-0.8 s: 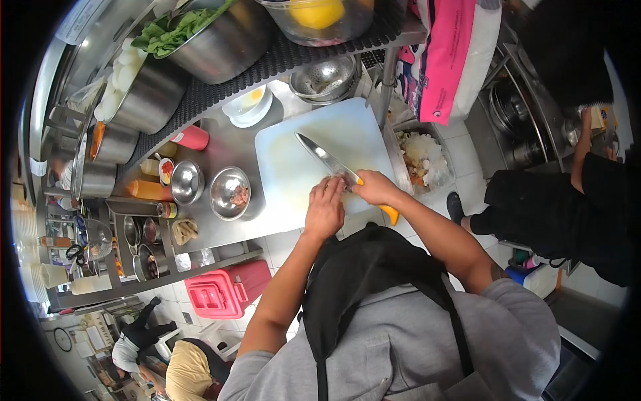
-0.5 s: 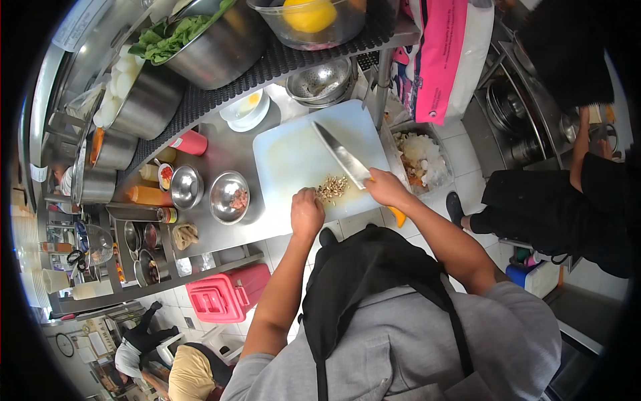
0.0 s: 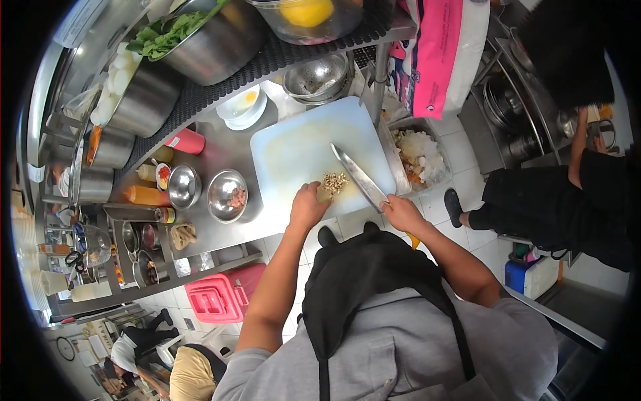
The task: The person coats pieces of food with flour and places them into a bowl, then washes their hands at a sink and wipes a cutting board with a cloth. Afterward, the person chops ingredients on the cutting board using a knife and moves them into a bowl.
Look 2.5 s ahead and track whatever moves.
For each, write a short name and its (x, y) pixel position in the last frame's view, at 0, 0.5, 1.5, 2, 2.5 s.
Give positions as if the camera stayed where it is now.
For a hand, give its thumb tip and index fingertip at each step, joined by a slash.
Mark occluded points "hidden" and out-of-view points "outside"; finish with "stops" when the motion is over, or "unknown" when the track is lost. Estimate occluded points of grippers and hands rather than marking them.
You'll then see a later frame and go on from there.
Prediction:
chef's knife with yellow handle: (373, 193) (369, 198) (251, 201) (236, 198) (236, 206)
pile of chopped brown and white food bits: (335, 183) (335, 183) (218, 189) (224, 195) (226, 207)
left hand: (326, 200)/(319, 187) (325, 188)/(301, 180) (217, 184)/(205, 177) (222, 203)/(214, 186) (219, 208)/(212, 190)
right hand: (382, 203)/(390, 206) (379, 209)/(386, 212) (266, 207)/(275, 203) (242, 199)/(254, 196) (244, 210)/(257, 211)

